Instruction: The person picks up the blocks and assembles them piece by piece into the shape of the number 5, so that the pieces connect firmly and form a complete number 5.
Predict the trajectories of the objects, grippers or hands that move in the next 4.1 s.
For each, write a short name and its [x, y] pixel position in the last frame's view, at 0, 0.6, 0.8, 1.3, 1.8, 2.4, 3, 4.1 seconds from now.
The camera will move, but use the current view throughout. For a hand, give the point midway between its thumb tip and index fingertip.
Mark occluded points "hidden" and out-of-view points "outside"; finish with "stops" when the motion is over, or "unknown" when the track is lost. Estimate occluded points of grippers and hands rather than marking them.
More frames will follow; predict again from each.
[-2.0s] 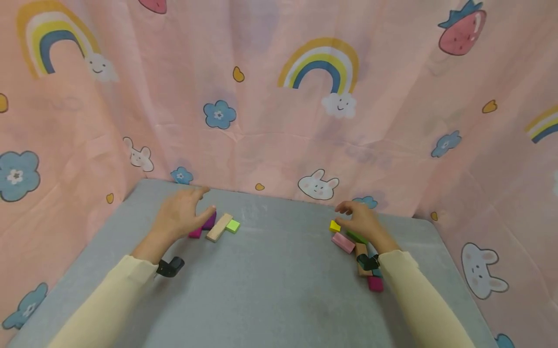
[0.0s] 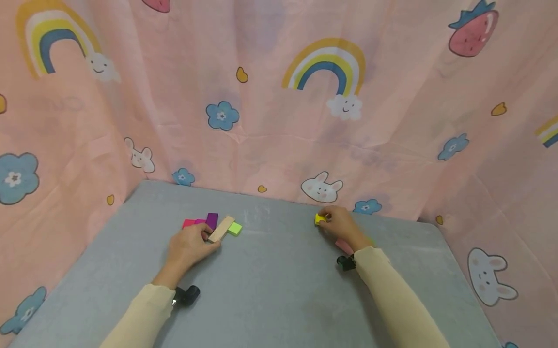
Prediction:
long plain wooden block: [221, 229] [221, 229] [220, 230] [226, 221] [255, 212] [278, 213] [289, 215] [289, 216]
left hand: [224, 238] [224, 238] [221, 237] [227, 225] [255, 214] [277, 212] [288, 214] [288, 214]

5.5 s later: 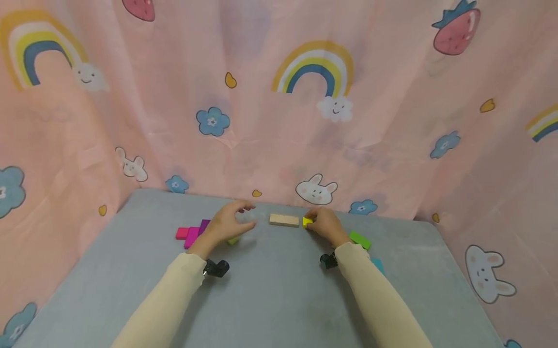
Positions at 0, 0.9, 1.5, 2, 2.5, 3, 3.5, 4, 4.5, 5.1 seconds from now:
dark purple block: [204, 225] [204, 225] [205, 228] [206, 227] [217, 223] [238, 222] [255, 223] [260, 223] stops
left hand: [264, 214] [226, 222] [217, 227] [217, 227] [229, 223] [250, 223] [266, 224] [272, 223] stops

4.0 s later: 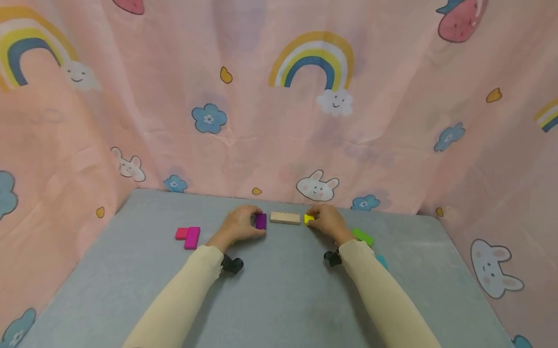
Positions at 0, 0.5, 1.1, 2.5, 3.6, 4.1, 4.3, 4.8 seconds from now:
left hand: [272, 222] [275, 221] [275, 220] [261, 220] [209, 234] stops

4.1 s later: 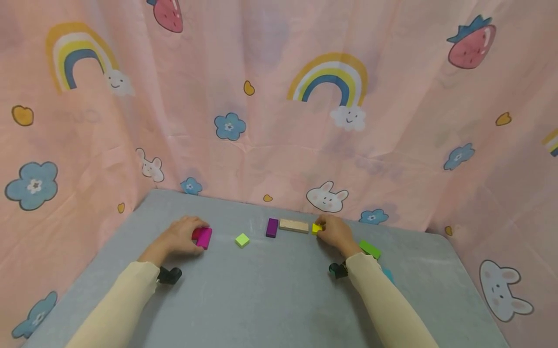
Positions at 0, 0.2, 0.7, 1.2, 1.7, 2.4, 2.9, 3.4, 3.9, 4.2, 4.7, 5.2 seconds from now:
magenta rectangular block: [204, 238] [204, 238] [207, 237] [220, 239] [243, 242] [265, 245] stops
left hand: [216, 237] [215, 237] [217, 237] [231, 239] [254, 242] [276, 245] [277, 245] [280, 246] [276, 246] stops
right hand: [325, 228] [325, 228] [327, 228] [329, 226] [339, 224] [360, 231] [375, 247] [380, 266] stops

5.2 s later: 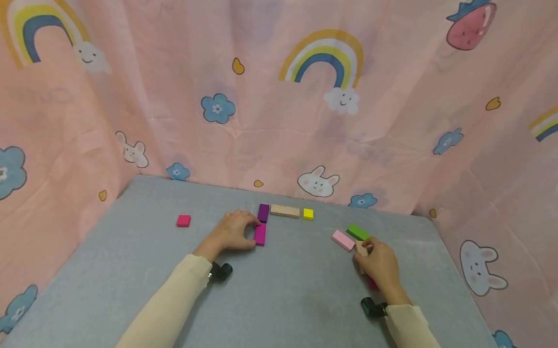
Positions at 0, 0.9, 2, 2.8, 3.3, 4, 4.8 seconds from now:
long plain wooden block: [363, 252] [347, 243] [293, 238] [281, 242] stops
left hand: [266, 233] [266, 233] [240, 237] [220, 236] [224, 237] [234, 238] [254, 237]
right hand: [368, 250] [352, 240] [297, 239] [288, 242] [288, 242] [287, 242] [304, 238]

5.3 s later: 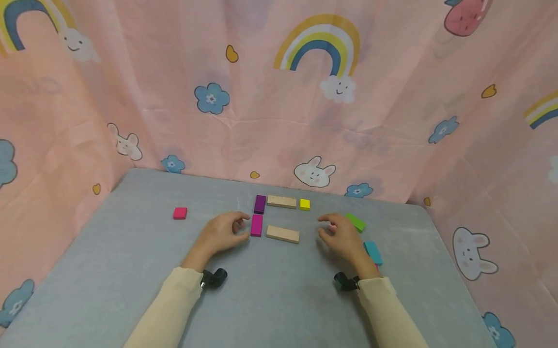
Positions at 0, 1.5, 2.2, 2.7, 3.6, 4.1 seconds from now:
light pink block: [333, 228] [337, 228] [331, 235] [318, 243] [311, 247] [312, 249]
right hand: [325, 224] [342, 228] [336, 233] [322, 241] [315, 245] [316, 248]

